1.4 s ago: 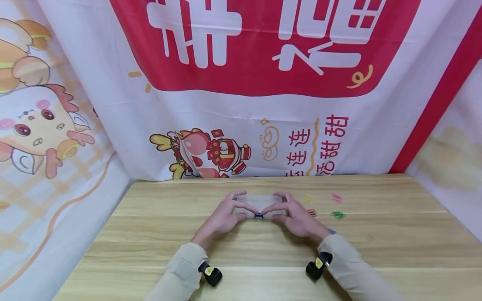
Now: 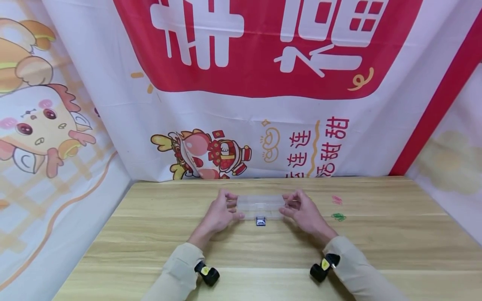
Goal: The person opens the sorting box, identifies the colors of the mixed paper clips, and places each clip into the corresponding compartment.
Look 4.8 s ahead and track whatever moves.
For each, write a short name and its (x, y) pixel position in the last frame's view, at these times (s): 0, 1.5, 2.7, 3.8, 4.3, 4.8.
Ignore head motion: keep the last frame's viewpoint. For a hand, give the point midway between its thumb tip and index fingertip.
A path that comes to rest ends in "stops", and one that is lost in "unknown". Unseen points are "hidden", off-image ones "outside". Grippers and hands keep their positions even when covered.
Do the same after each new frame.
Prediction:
right hand: (280, 205) (276, 197) (340, 177) (333, 194) (333, 198) (335, 199)

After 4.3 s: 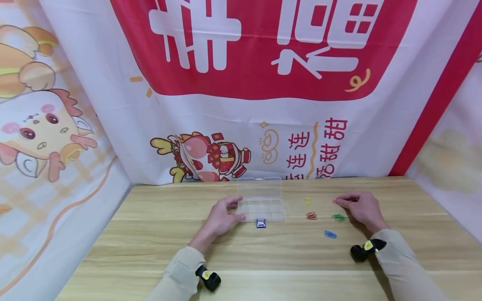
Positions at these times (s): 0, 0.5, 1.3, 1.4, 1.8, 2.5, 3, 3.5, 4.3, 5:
pink paper clip: (335, 201) (337, 201) (340, 200) (341, 199) (328, 194) (295, 197) (281, 200) (277, 206) (275, 216) (275, 216)
right hand: (333, 199) (335, 200) (338, 197) (338, 196) (324, 191) (291, 196) (279, 200) (275, 204) (295, 196) (334, 189)

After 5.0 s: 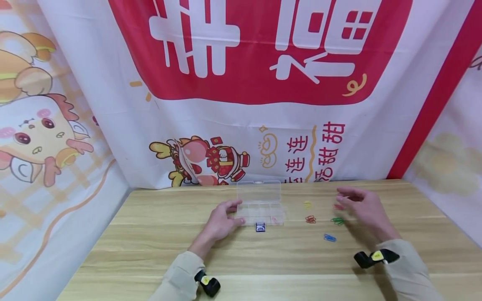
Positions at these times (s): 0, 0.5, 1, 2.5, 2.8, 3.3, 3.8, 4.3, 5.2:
pink paper clip: hidden hidden hidden (336, 207) (336, 207) (336, 207) (336, 207) (337, 199) (297, 201)
right hand: (333, 192) (338, 197) (335, 202) (333, 207) (334, 208) (332, 206) (333, 206) (332, 198) (294, 200)

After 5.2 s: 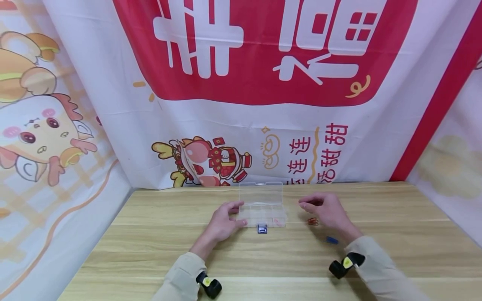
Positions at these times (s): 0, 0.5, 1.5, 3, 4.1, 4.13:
pink paper clip: (300, 202) (286, 211) (284, 215) (281, 221) hidden hidden
right hand: (296, 201) (284, 212) (282, 214) (320, 203) (336, 211) (336, 211)

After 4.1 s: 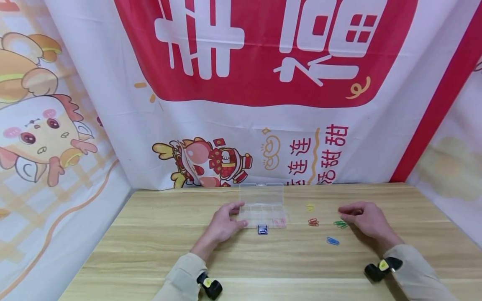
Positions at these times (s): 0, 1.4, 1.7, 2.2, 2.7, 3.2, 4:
pink paper clip: hidden (342, 216) (341, 217) (342, 217) (338, 213) (316, 206) (283, 211)
right hand: (336, 212) (341, 217) (340, 217) (339, 218) (334, 213) (314, 206) (282, 212)

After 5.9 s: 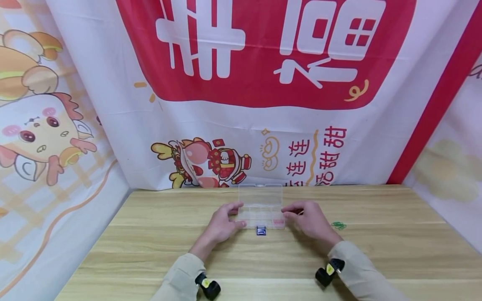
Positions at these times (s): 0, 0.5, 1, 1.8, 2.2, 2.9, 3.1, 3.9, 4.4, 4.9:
green paper clip: hidden hidden hidden (337, 224) (336, 221) (332, 216) (324, 212) (289, 204) (281, 202) (275, 205)
right hand: (280, 211) (306, 199) (326, 210) (334, 222) (335, 221) (330, 214) (320, 209) (286, 204) (277, 201) (272, 205)

